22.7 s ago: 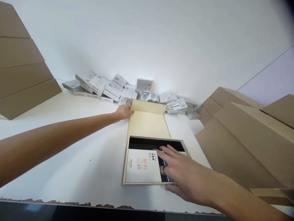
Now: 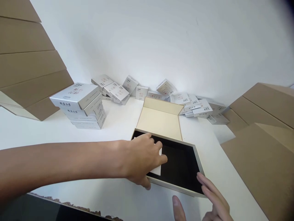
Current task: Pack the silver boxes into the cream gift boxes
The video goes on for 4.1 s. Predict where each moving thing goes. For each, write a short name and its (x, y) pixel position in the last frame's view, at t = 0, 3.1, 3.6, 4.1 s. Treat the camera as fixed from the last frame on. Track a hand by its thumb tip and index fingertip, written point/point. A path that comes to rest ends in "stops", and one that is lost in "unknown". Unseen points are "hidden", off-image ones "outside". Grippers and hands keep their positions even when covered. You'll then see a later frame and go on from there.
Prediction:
silver box with orange lettering: hidden (91, 101) (184, 172) (185, 173)
left hand: (153, 191)/(160, 159) (95, 111)/(76, 97) (184, 214)/(179, 167) (175, 197)/(172, 153)

